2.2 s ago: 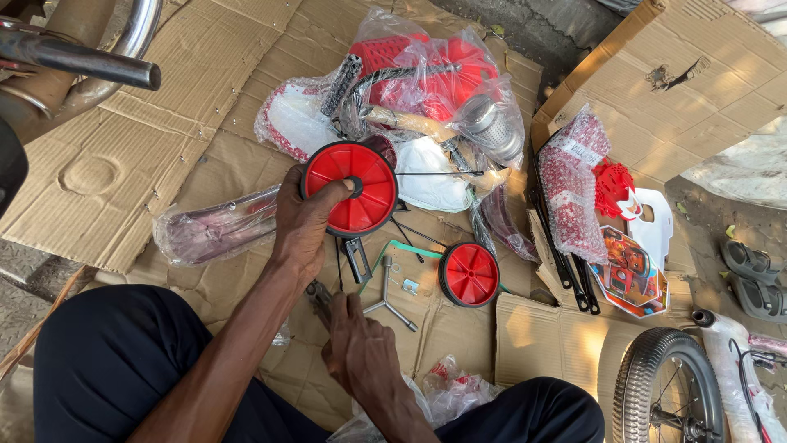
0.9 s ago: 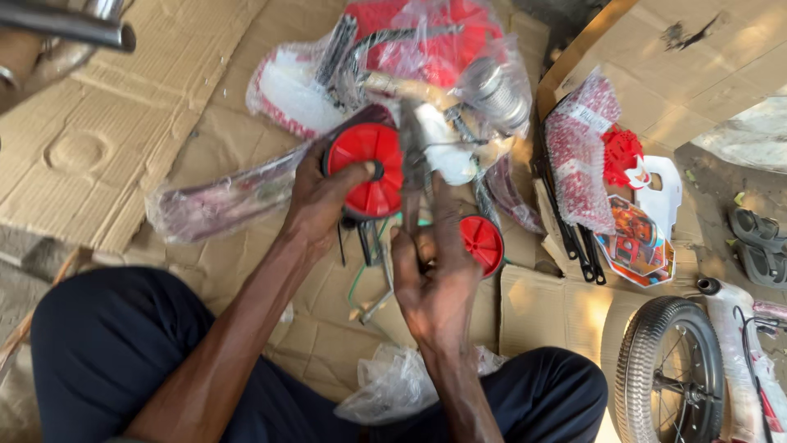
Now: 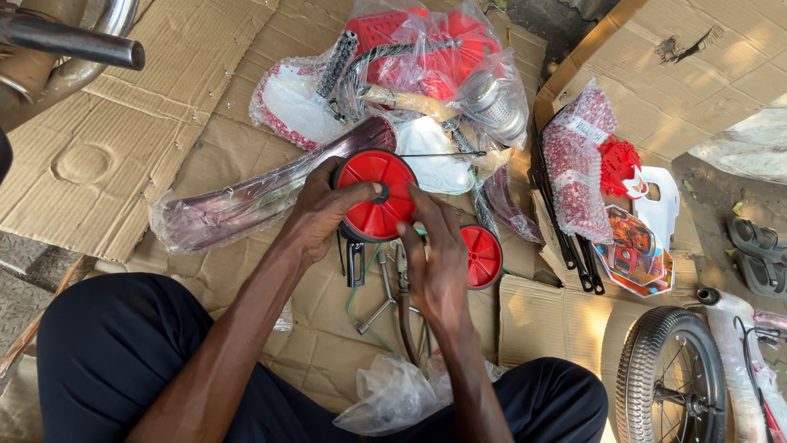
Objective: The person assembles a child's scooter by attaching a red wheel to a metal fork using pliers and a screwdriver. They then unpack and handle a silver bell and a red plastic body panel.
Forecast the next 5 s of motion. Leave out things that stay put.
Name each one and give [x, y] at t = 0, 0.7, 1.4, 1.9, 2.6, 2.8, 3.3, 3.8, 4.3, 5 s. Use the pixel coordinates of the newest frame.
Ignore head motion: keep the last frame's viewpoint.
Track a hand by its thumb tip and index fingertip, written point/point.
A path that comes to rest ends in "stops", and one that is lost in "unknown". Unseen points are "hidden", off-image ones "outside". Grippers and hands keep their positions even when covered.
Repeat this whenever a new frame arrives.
red training wheel with black bracket: [375, 194] [373, 194] [368, 205] [367, 214] [366, 217] [366, 217] [364, 222] [365, 222] [373, 220] [374, 212]
small black hub cap: [380, 193] [382, 194] [379, 200] [372, 207] [370, 210] [369, 210] [367, 215] [368, 215] [376, 212] [382, 207]
left hand: [377, 188]/[369, 164] [360, 157]/[359, 175] [357, 163]/[355, 179] [348, 164]/[353, 196] [350, 166]/[355, 193] [352, 166]/[356, 194] [353, 165]/[356, 199] [354, 167]/[358, 195] [373, 182]/[379, 193] [376, 202]/[372, 188]
right hand: [405, 228]/[415, 193] [383, 208]/[390, 185] [384, 209]/[385, 182] [379, 215]/[376, 190] [381, 217]/[370, 192] [378, 220]/[366, 195] [385, 224]/[362, 203] [386, 227]/[362, 203] [381, 222]/[384, 188] [391, 213]/[398, 182]

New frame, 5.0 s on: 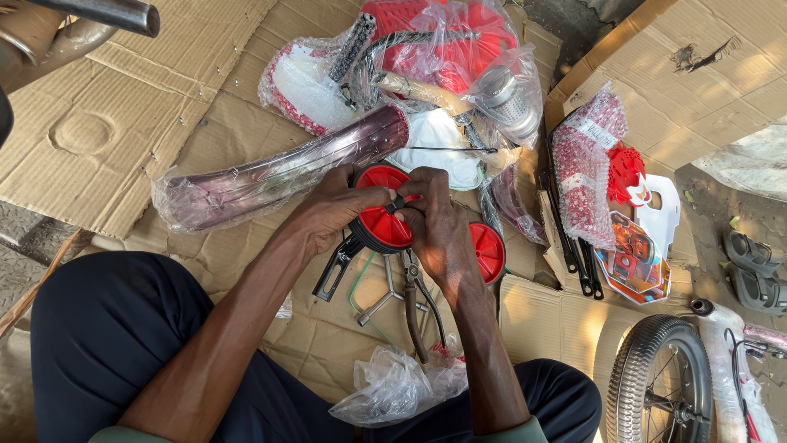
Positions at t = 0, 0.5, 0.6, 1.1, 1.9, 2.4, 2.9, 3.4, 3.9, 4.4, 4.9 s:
red training wheel with black bracket: [385, 208] [386, 207] [383, 205] [380, 167] [387, 179] [385, 174] [395, 160] [400, 181] stops
brown-handled pliers: [416, 298] [416, 298] [416, 298] [420, 291] [436, 202] [439, 199] [408, 278] [410, 286] stops
small black hub cap: [393, 203] [396, 201] [393, 199] [380, 159] [394, 177] [390, 171] [402, 168] [418, 186] [409, 188] stops
left hand: [388, 198]/[383, 183] [387, 200]/[382, 183] [385, 196]/[380, 182] [371, 158]/[364, 143] [388, 176]/[380, 144] [384, 169]/[377, 139] [398, 176]/[383, 133] [388, 176]/[384, 161] [392, 196]/[387, 159] stops
right hand: [403, 210]/[413, 179] [400, 209]/[410, 175] [401, 212]/[410, 165] [394, 336]/[420, 295] [456, 236]/[437, 213] [459, 229]/[439, 214] [404, 288]/[426, 272] [414, 197]/[428, 174] [403, 200]/[416, 181] stops

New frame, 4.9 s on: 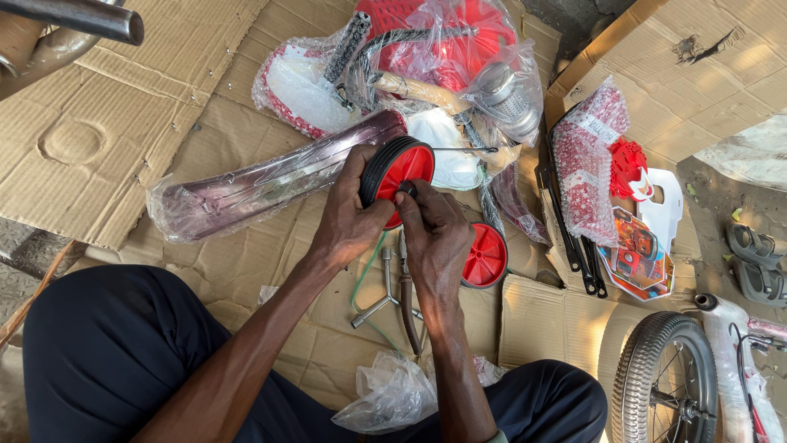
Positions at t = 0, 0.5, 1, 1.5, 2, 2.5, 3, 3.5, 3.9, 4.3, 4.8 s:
red training wheel with black bracket: [397, 181] [405, 184] [401, 183] [401, 184] [399, 186] [398, 194] [389, 190] [387, 190] [385, 184] [386, 186] [395, 200]
small black hub cap: [407, 188] [411, 194] [420, 196] [409, 195] [405, 197] [400, 205] [390, 205] [388, 204] [392, 199] [396, 193] [406, 209]
left hand: [388, 203]/[389, 157] [394, 212]/[403, 158] [389, 202]/[394, 155] [397, 204]/[396, 161] [395, 207]/[392, 162] [415, 228]/[401, 162] [410, 225]/[385, 168] [407, 216]/[382, 167] [394, 192]/[378, 162] [393, 198]/[375, 160] [408, 225]/[402, 169]
right hand: [402, 200]/[414, 182] [407, 203]/[411, 190] [414, 207]/[429, 185] [408, 206]/[417, 181] [405, 212]/[414, 188] [405, 214]/[431, 153] [393, 215]/[408, 164] [389, 211]/[403, 167] [394, 199]/[411, 159] [397, 203]/[395, 174] [414, 184]/[412, 134]

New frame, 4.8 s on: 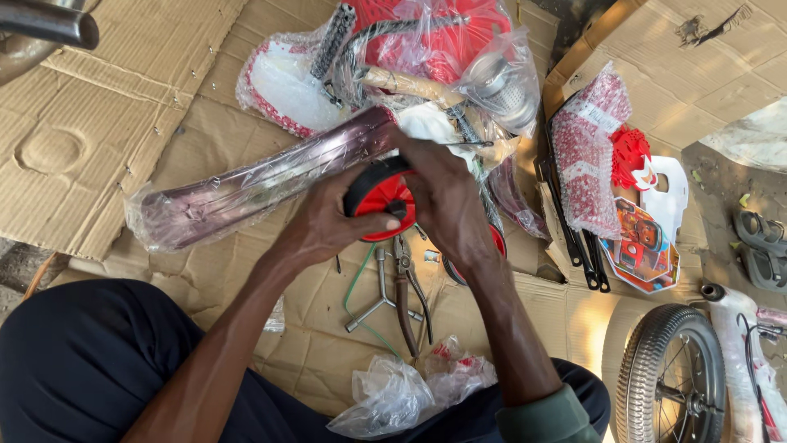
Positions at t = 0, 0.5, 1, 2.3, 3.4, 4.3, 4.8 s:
red training wheel with black bracket: [384, 201] [374, 194] [370, 199] [369, 195] [357, 189] [350, 186] [346, 196]
small black hub cap: [396, 209] [380, 205] [375, 209] [369, 213] [361, 199] [351, 199] [348, 211]
left hand: [398, 226]/[390, 168] [381, 222]/[378, 161] [380, 227]/[375, 163] [383, 248]/[362, 169] [368, 216]/[352, 166] [367, 227]/[341, 159] [362, 238]/[335, 179]
right hand: [403, 184]/[398, 132] [381, 217]/[406, 156] [381, 220]/[398, 155] [363, 221]/[388, 160] [372, 205]/[387, 151] [359, 214]/[386, 142] [348, 220]/[370, 161]

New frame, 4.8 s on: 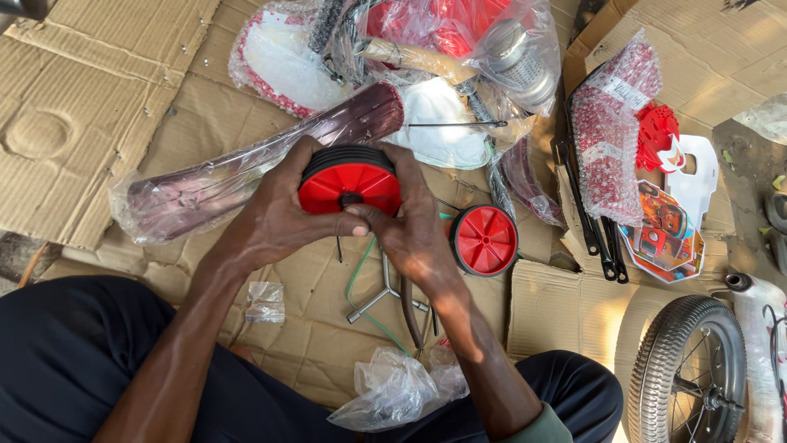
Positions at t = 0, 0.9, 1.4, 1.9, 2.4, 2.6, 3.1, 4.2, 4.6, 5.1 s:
red training wheel with black bracket: [349, 185] [356, 178] [392, 203] [347, 179] [338, 187] [349, 188] [353, 191] [361, 193] [311, 150] [377, 197]
brown-handled pliers: [411, 295] [411, 295] [411, 295] [411, 295] [418, 282] [475, 244] [406, 246] [405, 239] [379, 280] [376, 295]
small black hub cap: [350, 201] [355, 184] [383, 220] [346, 171] [343, 168] [354, 170] [361, 178] [367, 185] [329, 148] [358, 173]
left hand: [365, 232]/[337, 165] [371, 208]/[346, 141] [376, 231]/[375, 156] [321, 129]/[336, 129] [294, 120]/[329, 117] [298, 114]/[323, 102] [311, 110]/[323, 102] [313, 111]/[323, 106] [330, 120]/[320, 137] [324, 151]/[365, 144]
right hand: [351, 210]/[375, 147] [356, 192]/[381, 131] [417, 218]/[457, 142] [405, 234]/[438, 209] [408, 296]/[420, 282] [438, 286]/[448, 261] [411, 283]/[424, 252] [406, 278]/[434, 253] [364, 308]/[390, 284] [355, 275]/[351, 275]

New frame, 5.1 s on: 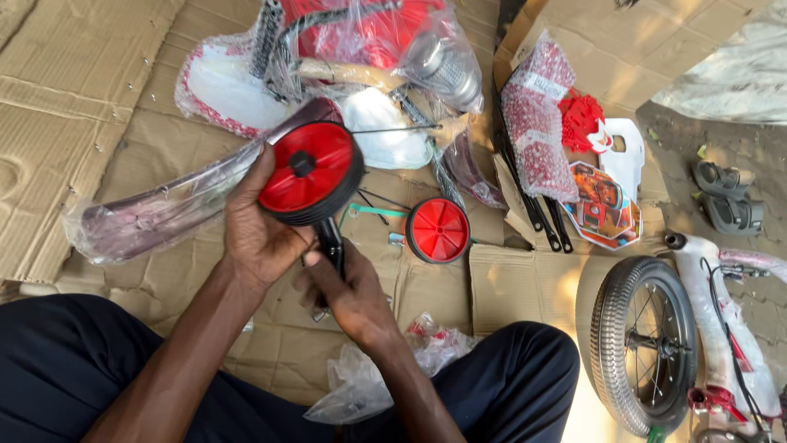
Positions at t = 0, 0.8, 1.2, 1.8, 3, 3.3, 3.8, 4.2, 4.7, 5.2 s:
red training wheel with black bracket: [307, 172] [571, 272] stops
brown-handled pliers: [328, 273] [316, 300] stops
red training wheel with black tire: [438, 230] [438, 230] [438, 230] [438, 230] [452, 213] [423, 213] [380, 208] [380, 199] [357, 205] [262, 103]
black metal bracket with axle bolt: [315, 177] [315, 177] [315, 177] [346, 167] [312, 192] [338, 202] [344, 212] [332, 203] [288, 209] [245, 214]
left hand: [262, 144]/[304, 137] [503, 406]/[482, 392] [476, 419]/[452, 401] outside/[437, 430] [330, 201]/[329, 184] [343, 222]/[340, 186] [345, 241]/[355, 197] [342, 222]/[341, 188] [325, 235]/[338, 220] [289, 161]/[286, 140]
right hand: [312, 258]/[312, 262] [462, 183]/[465, 174] [348, 190]/[335, 160] [363, 171]/[368, 172] [491, 235]/[455, 178] [489, 237]/[425, 173] [395, 235]/[398, 172] [405, 223]/[396, 168] [353, 259]/[370, 161] [394, 230]/[392, 224]

